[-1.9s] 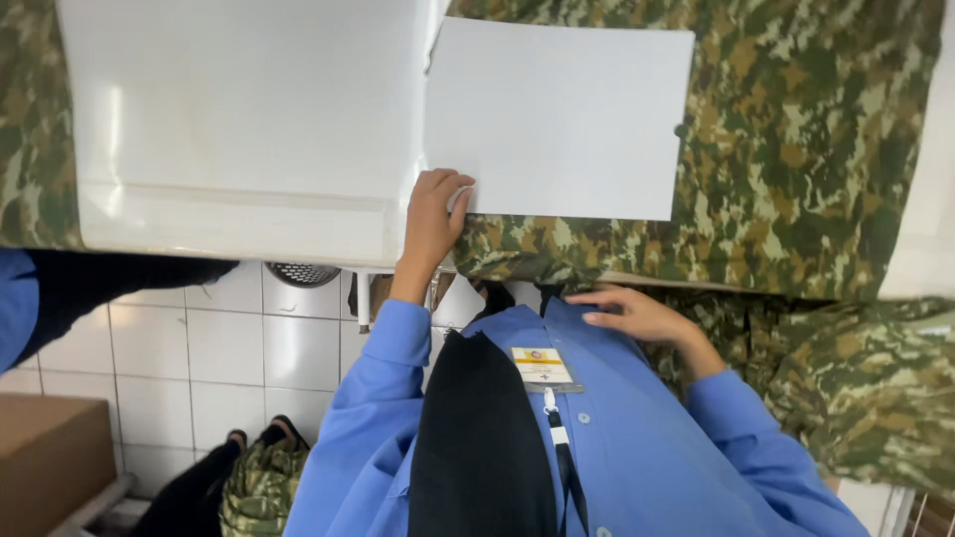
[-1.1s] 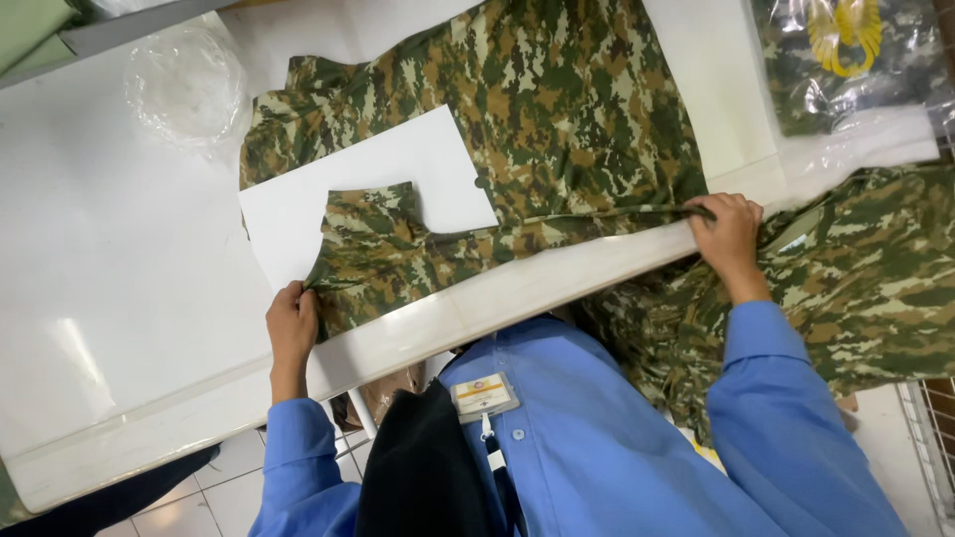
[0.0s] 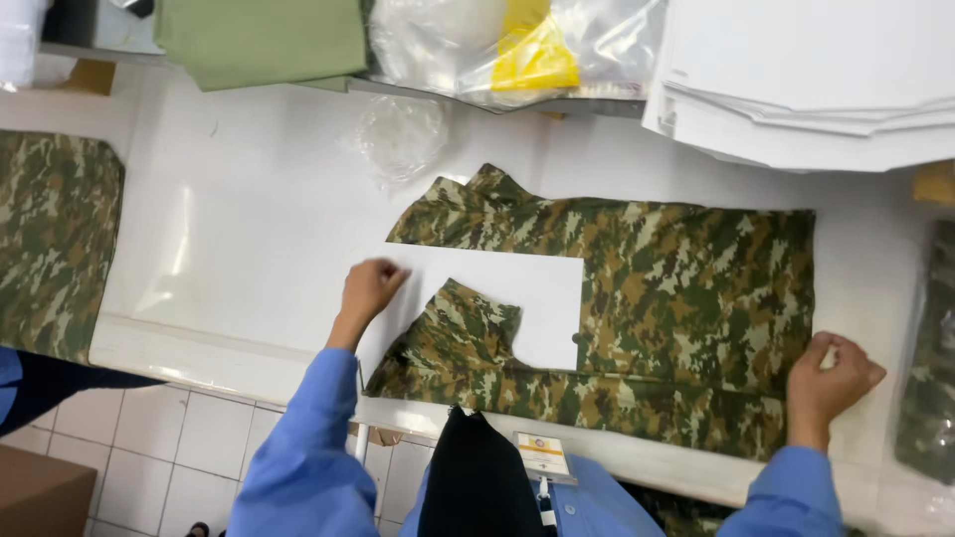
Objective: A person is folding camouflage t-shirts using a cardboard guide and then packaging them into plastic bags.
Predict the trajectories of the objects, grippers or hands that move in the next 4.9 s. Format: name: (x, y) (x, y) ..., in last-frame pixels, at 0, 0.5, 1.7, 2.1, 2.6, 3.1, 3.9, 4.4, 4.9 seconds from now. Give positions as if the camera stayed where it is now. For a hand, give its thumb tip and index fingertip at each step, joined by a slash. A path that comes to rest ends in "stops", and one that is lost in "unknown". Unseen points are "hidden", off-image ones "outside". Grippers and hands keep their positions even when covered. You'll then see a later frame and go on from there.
camouflage t-shirt: (604, 306) (599, 319) (563, 342) (507, 336) (494, 319) (484, 330) (572, 339) (582, 341) (590, 344)
white cardboard guide: (485, 283) (485, 283) (485, 283) (485, 283) (485, 283) (485, 283) (527, 335) (568, 354) (568, 354)
small clear plastic clip: hidden hidden hidden hidden (384, 270) (400, 300) stops
left hand: (418, 282)/(397, 293) (474, 204)/(476, 192) (409, 325)/(412, 325) (414, 315)/(415, 312) (400, 314)/(398, 306) (389, 317)/(371, 308) (381, 233)/(362, 226) (529, 367)/(525, 346) (545, 362)/(557, 321)
right hand: (824, 338)/(814, 334) (801, 277)/(807, 266) (432, 351)/(423, 333) (387, 159)/(385, 148) (379, 265)/(371, 259) (389, 296)/(390, 303) (642, 348)/(646, 329) (761, 408)/(774, 396) (758, 355)/(797, 371)

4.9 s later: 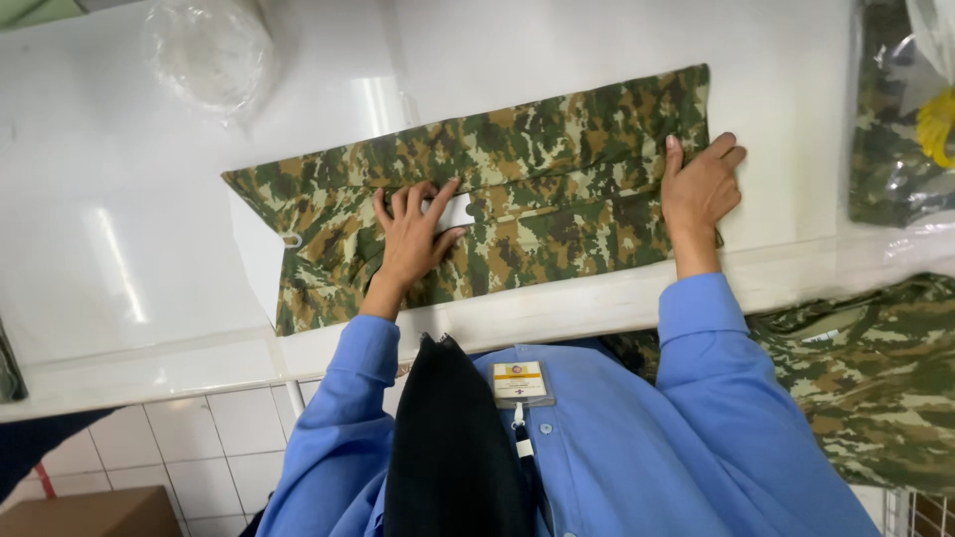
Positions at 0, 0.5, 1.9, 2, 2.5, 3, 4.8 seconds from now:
camouflage t-shirt: (500, 201) (518, 193) (450, 205) (453, 209) (466, 217) stops
white cardboard guide: (455, 212) (455, 212) (513, 319) (514, 320) (521, 330) stops
left hand: (461, 238)/(454, 190) (394, 227)/(365, 197) (478, 346)/(489, 311) (482, 338)/(493, 305) (489, 303)/(488, 269) (501, 313)/(494, 271) (452, 145)/(496, 110)
right hand: (678, 145)/(722, 147) (585, 127)/(599, 103) (642, 185)/(644, 171) outside outside outside outside

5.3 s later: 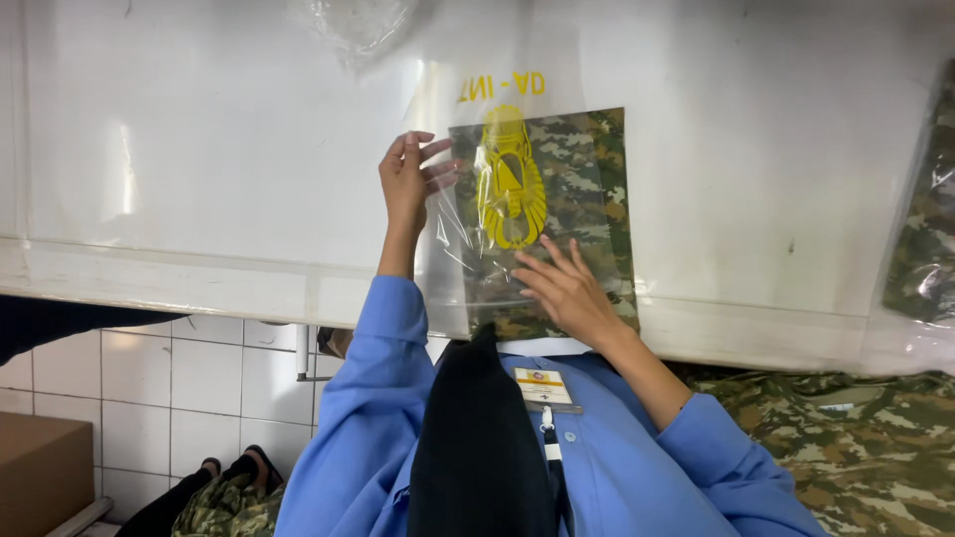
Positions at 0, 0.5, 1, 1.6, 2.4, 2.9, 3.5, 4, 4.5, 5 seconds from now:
camouflage t-shirt: (552, 224) (552, 224) (552, 224) (552, 224) (552, 224) (552, 224) (552, 224) (571, 236) (573, 230) (545, 221)
white cardboard guide: (540, 346) (540, 346) (540, 346) (540, 346) (540, 346) (540, 346) (540, 346) (577, 355) (607, 347) (592, 341)
clear plastic bag with yellow emblem: (504, 186) (482, 192) (491, 188) (497, 176) (483, 163) (463, 141) (403, 22) (461, 56) (479, 52) (533, 64)
left hand: (416, 145)/(437, 146) (538, 282)/(539, 239) (562, 271)/(560, 272) (566, 253)/(564, 255) (585, 295)/(576, 294) (474, 271)/(456, 240) (437, 138)/(425, 112) (551, 230)/(554, 203) (618, 109)/(612, 108) (632, 169)/(628, 173)
right hand: (526, 300)/(519, 285) (591, 266)/(598, 261) (587, 246)/(604, 266) (584, 251)/(587, 264) (531, 262)/(533, 222) (564, 237)/(560, 209) (492, 94)/(495, 41) (600, 157)/(596, 131) (624, 157)/(620, 159) (627, 187)/(644, 174)

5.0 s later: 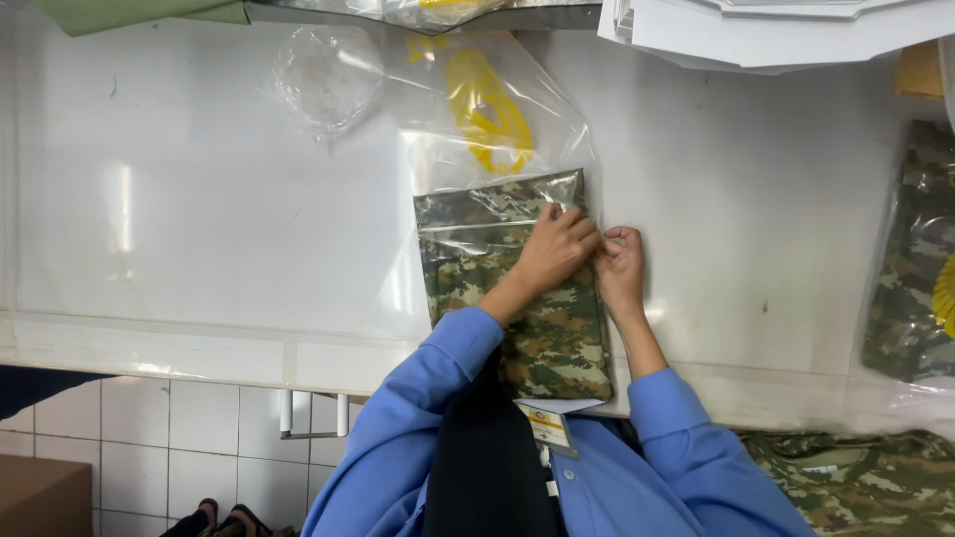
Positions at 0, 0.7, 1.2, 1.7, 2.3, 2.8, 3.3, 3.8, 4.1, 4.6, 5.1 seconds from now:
camouflage t-shirt: (515, 283) (509, 283) (546, 239) (497, 254) (541, 235) (519, 237) (526, 236) (636, 265) (699, 276) outside outside
white cardboard guide: (564, 406) (525, 406) (559, 358) (567, 365) (578, 347) (566, 341) (556, 334) hidden hidden hidden hidden
clear plastic bag with yellow emblem: (492, 142) (495, 220) (541, 246) (495, 269) (535, 251) (525, 251) (534, 258) (639, 283) (713, 293) outside outside
camouflage t-shirt: (865, 485) (865, 485) (865, 485) (865, 485) (865, 485) (865, 485) (865, 485) (865, 485) (865, 485) (865, 485) outside
left hand: (594, 240)/(590, 244) (430, 367)/(423, 369) (484, 376)/(478, 374) (617, 341)/(615, 320) (518, 385)/(520, 382) (521, 412)/(534, 382) (510, 323)/(506, 282) (549, 278)/(557, 267) (636, 324)/(635, 297) (755, 390)/(735, 327) (641, 400)/(644, 389)
right hand: (594, 250)/(610, 237) (596, 342)/(596, 334) (585, 367)/(588, 373) (558, 366)/(568, 344) (574, 350)/(591, 339) (596, 359)/(604, 342) (602, 314)/(617, 315) (586, 433)/(602, 425) (689, 409)/(673, 395) outside (811, 474)/(817, 496)

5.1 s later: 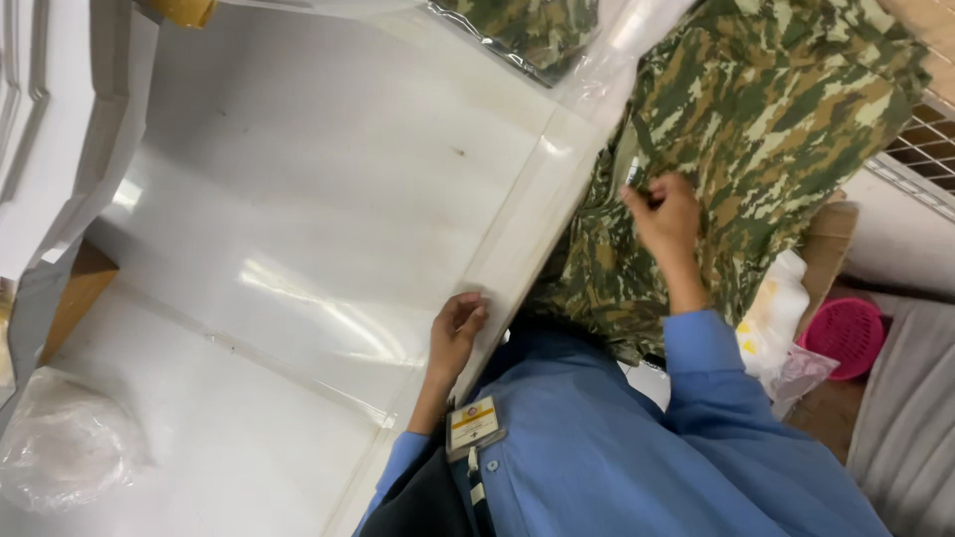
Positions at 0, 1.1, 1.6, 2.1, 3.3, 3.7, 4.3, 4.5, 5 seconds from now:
camouflage t-shirt: (761, 134) (803, 275) (586, 260) outside (311, 326) (313, 341) (290, 400) stops
white cardboard guide: hidden hidden hidden hidden outside outside outside outside (248, 483)
left hand: (486, 316)/(484, 303) (659, 371)/(637, 392) (244, 311)/(231, 332) outside (164, 363)/(123, 355) (297, 490)/(255, 493) (274, 514)/(232, 509) outside/(178, 519) outside

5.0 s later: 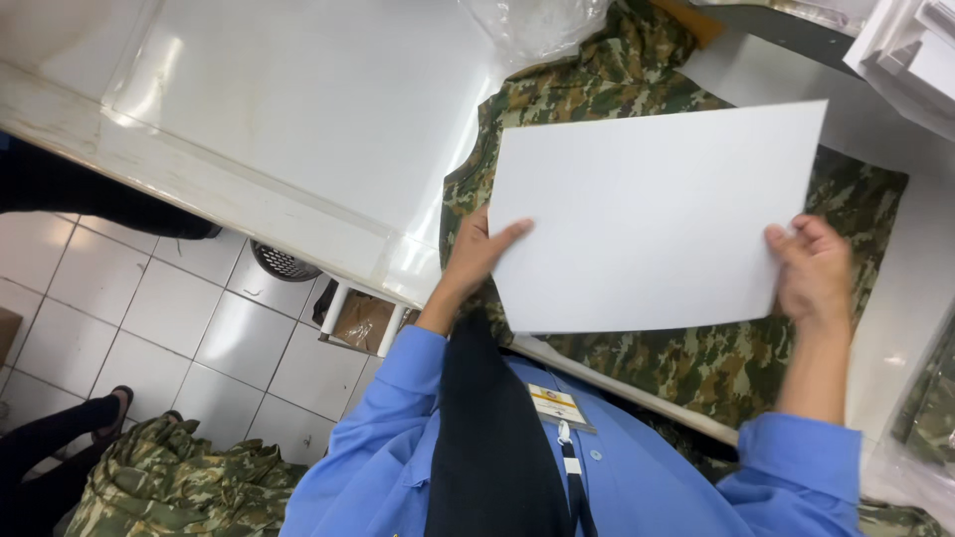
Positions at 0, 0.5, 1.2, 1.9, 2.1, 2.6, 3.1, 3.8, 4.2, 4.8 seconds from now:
camouflage t-shirt: (657, 351) (723, 255) (692, 243) (705, 267) (709, 239) (708, 237) (704, 235) (691, 230) (679, 263) (658, 242)
white cardboard guide: (649, 221) (588, 217) (560, 215) (563, 215) (585, 191) stops
left hand: (532, 228)/(527, 210) (442, 230)/(450, 233) (437, 257)/(431, 255) (483, 254)/(480, 254) (487, 259)/(468, 251) (464, 226)/(459, 236) (526, 198)/(533, 194) (613, 76)/(603, 25) (552, 200)/(559, 190) (504, 246)/(508, 242)
right hand: (766, 228)/(788, 222) (675, 259)/(691, 253) (644, 275)/(661, 271) (548, 323)/(541, 308) (636, 302)/(652, 283) (847, 384)/(853, 378) (863, 360)/(866, 360) (868, 210)/(907, 206) (881, 300)/(878, 288) (549, 230)/(550, 225)

